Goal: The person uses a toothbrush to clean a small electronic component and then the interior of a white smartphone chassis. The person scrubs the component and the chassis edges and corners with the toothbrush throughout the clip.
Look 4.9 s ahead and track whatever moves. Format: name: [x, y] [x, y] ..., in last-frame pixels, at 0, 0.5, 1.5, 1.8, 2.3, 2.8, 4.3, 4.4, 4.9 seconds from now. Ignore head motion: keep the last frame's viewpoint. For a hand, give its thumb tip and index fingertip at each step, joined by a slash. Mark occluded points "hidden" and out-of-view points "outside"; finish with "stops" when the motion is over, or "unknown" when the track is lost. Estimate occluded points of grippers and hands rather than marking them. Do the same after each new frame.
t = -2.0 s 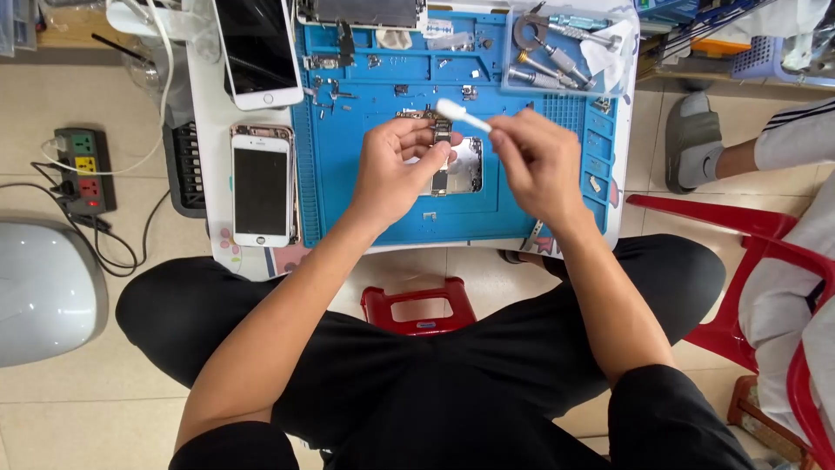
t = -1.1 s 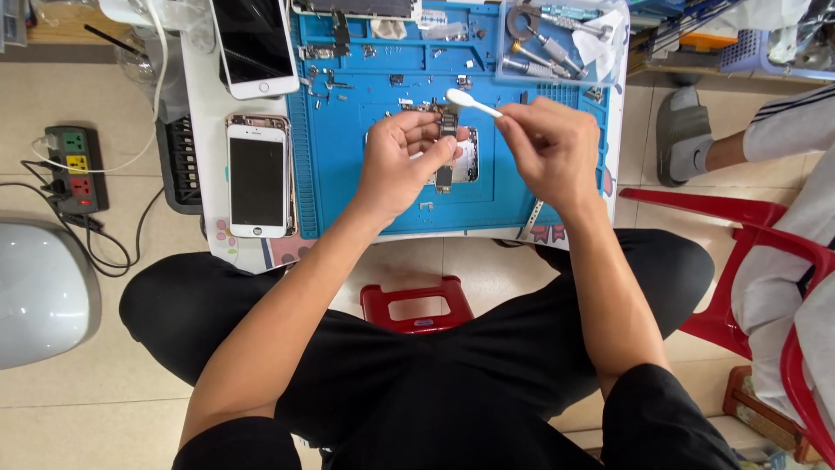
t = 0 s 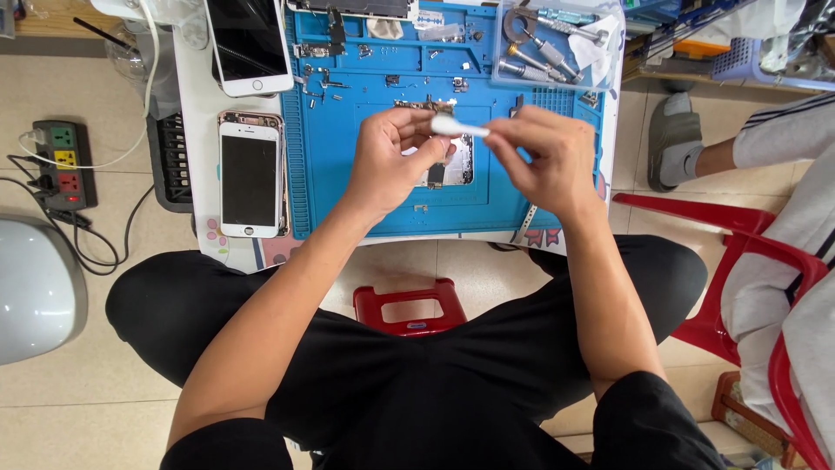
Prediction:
white toothbrush: [470, 129] [469, 124] [459, 128] [463, 115] [468, 106] [456, 123] [448, 126] [444, 134] [450, 133]
phone logic board: [438, 141] [436, 142] [434, 144] [443, 138] [445, 131] [422, 143] stops
left hand: [451, 143]/[448, 115] [450, 139]/[449, 116] [441, 136]/[438, 112] [453, 146]/[451, 118] [454, 142]/[451, 117] [434, 134]/[438, 123] [432, 137]/[438, 128] [432, 125]/[440, 118] [425, 126]/[438, 115]
right hand: [487, 129]/[482, 139] [488, 123]/[480, 132] [478, 128]/[467, 134] [480, 119]/[468, 127] [488, 114]/[472, 119] [472, 135]/[456, 135] [462, 139]/[448, 134] [457, 147]/[443, 141] [463, 144]/[449, 143]

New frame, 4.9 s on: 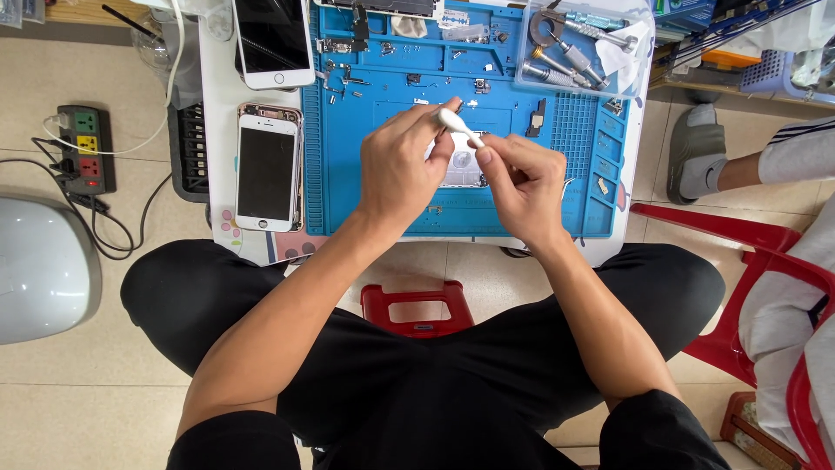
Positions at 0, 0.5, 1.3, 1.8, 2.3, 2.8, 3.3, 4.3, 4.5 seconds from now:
white toothbrush: [468, 133] [491, 121] [530, 109] [552, 93] [518, 114] [487, 116] [469, 125] stops
phone logic board: [433, 144] [461, 111] [449, 116] [477, 116] [468, 131] [451, 113] [444, 100] [423, 111] [437, 103]
left hand: [444, 125]/[457, 114] [436, 102]/[457, 92] [466, 114]/[474, 109] [474, 133]/[475, 106] [471, 148]/[493, 116] [458, 118]/[479, 87] [453, 104]/[466, 90] [458, 104]/[454, 94] [461, 102]/[467, 87]
right hand: [481, 145]/[467, 143] [503, 131]/[485, 134] [521, 132]/[497, 136] [523, 116]/[514, 128] [508, 126]/[508, 111] [504, 129]/[503, 137] [487, 133]/[487, 133] [488, 136]/[485, 137] [486, 139]/[484, 139]

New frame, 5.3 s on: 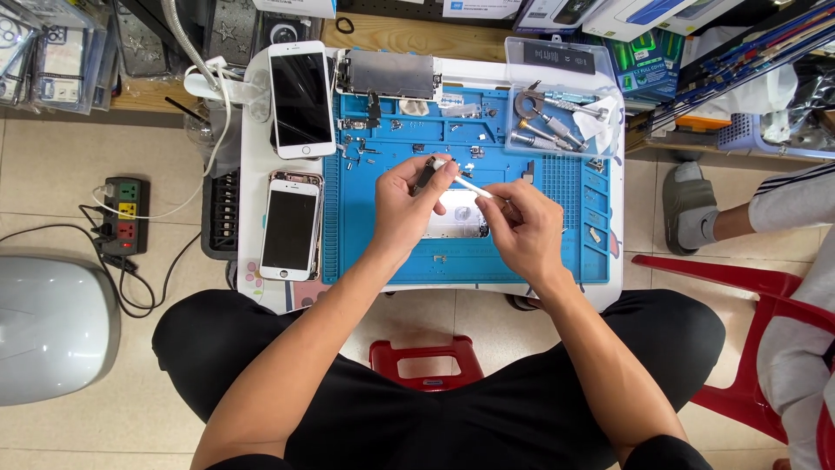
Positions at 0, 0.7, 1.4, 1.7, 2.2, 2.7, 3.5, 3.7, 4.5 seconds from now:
white toothbrush: [472, 188] [470, 186] [479, 177] [474, 182] [477, 191] [484, 209] [485, 201] [484, 203] [471, 214]
phone logic board: [427, 174] [428, 179] [440, 187] [451, 189] [443, 177] [454, 189] [454, 181] [452, 184] [442, 182]
left hand: [453, 168]/[452, 160] [454, 169]/[454, 164] [449, 160]/[458, 145] [445, 168]/[463, 138] [434, 160]/[453, 137] [442, 164]/[471, 144] [446, 168]/[458, 130] [444, 164]/[468, 146] [437, 170]/[452, 147]
right hand: [483, 194]/[479, 195] [483, 195]/[479, 196] [489, 187]/[487, 188] [488, 193]/[484, 191] [489, 197]/[488, 196] [499, 213]/[496, 212] [498, 208]/[500, 210] [497, 209]/[500, 211] [484, 219]/[488, 224]

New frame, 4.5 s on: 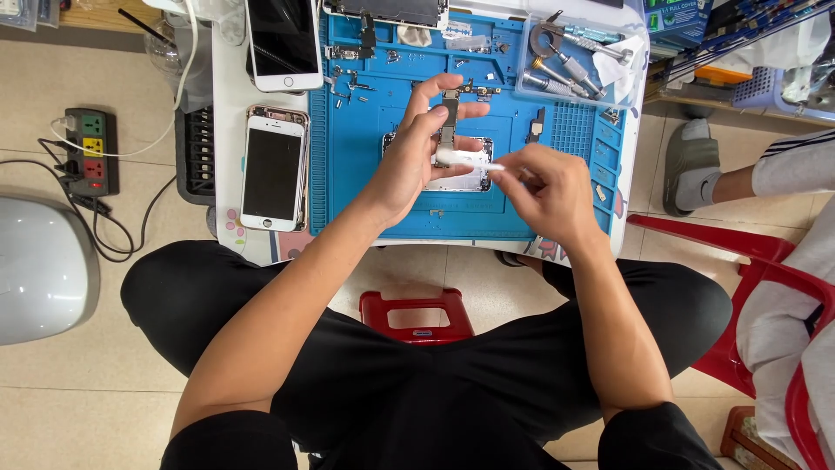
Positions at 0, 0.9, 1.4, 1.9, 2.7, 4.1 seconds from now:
white toothbrush: [478, 164] [488, 144] [473, 162] [471, 170] [501, 138] [508, 130]
left hand: [443, 110]/[462, 84] [433, 99]/[447, 73] [417, 85]/[447, 67] [419, 84]/[446, 68] [445, 118]/[453, 79] [455, 117]/[454, 113]
right hand: [492, 171]/[495, 176] [501, 153]/[500, 157] [491, 167]/[492, 173] [488, 175]/[492, 182] [512, 148]/[516, 160] [521, 135]/[518, 147]

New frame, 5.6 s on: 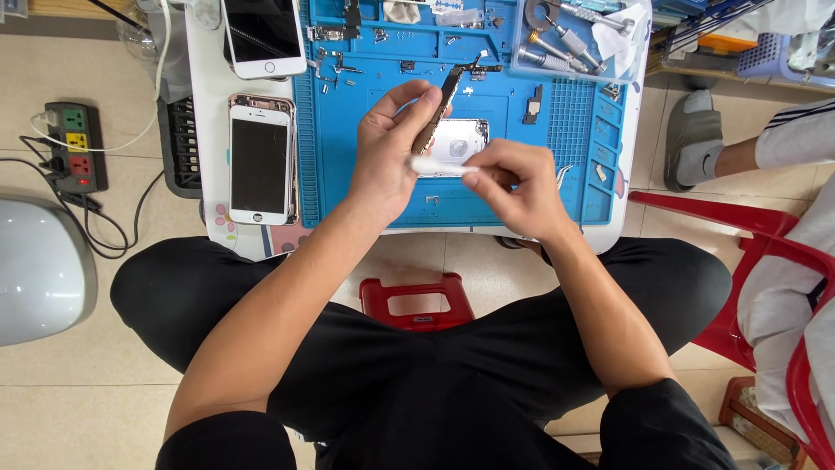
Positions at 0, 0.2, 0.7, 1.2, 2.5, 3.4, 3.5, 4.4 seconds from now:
white toothbrush: [450, 168] [471, 144] [486, 122] [490, 119] [477, 141] [494, 114] [495, 117] [464, 161]
phone logic board: [436, 114] [434, 111] [440, 120] [452, 129] [449, 121] [448, 127] [452, 127] [444, 114]
left hand: [434, 95]/[430, 87] [431, 94]/[427, 86] [439, 102]/[437, 94] [452, 112]/[467, 78] [448, 105]/[459, 70] [453, 106]/[462, 76] [454, 106]/[463, 76] [447, 99]/[456, 69]
right hand: [466, 172]/[464, 175] [487, 152]/[483, 161] [496, 135]/[496, 145] [496, 130]/[497, 135] [491, 149]/[486, 165] [508, 129]/[503, 142] [507, 132]/[504, 142] [478, 168]/[475, 181]

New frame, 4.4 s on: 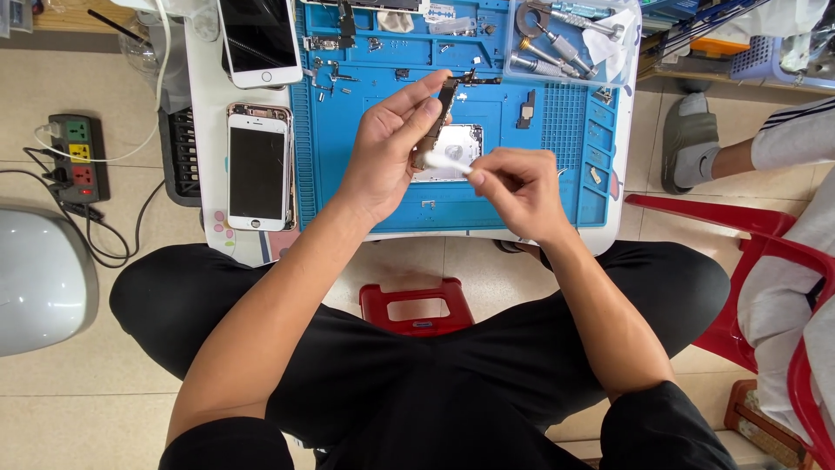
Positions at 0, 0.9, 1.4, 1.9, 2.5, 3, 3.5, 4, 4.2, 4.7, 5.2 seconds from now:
white toothbrush: [457, 166] [488, 112] [486, 113] [519, 121] [494, 164] [493, 149] [497, 144] [477, 160] [464, 166] [455, 182] [472, 161]
phone logic board: [436, 120] [439, 130] [440, 131] [441, 129] [446, 133] [463, 132] [470, 132] [467, 128] [462, 136] [459, 144] [461, 131]
left hand: [438, 105]/[447, 75] [442, 111]/[453, 82] [443, 112]/[453, 83] [442, 113]/[451, 87] [445, 114]/[452, 85] [458, 127]/[444, 96] [463, 129]/[442, 96] [450, 129]/[447, 96] [454, 123]/[447, 111] [452, 127]/[447, 124] [448, 122]/[449, 113]
right hand: [470, 172]/[467, 185] [500, 128]/[493, 140] [499, 128]/[493, 141] [513, 119]/[532, 130] [470, 171]/[473, 163] [467, 174]/[466, 191] [467, 161]/[478, 140] [462, 160]/[452, 167] [452, 170]/[451, 189] [452, 180]/[473, 199] [452, 168]/[443, 167]

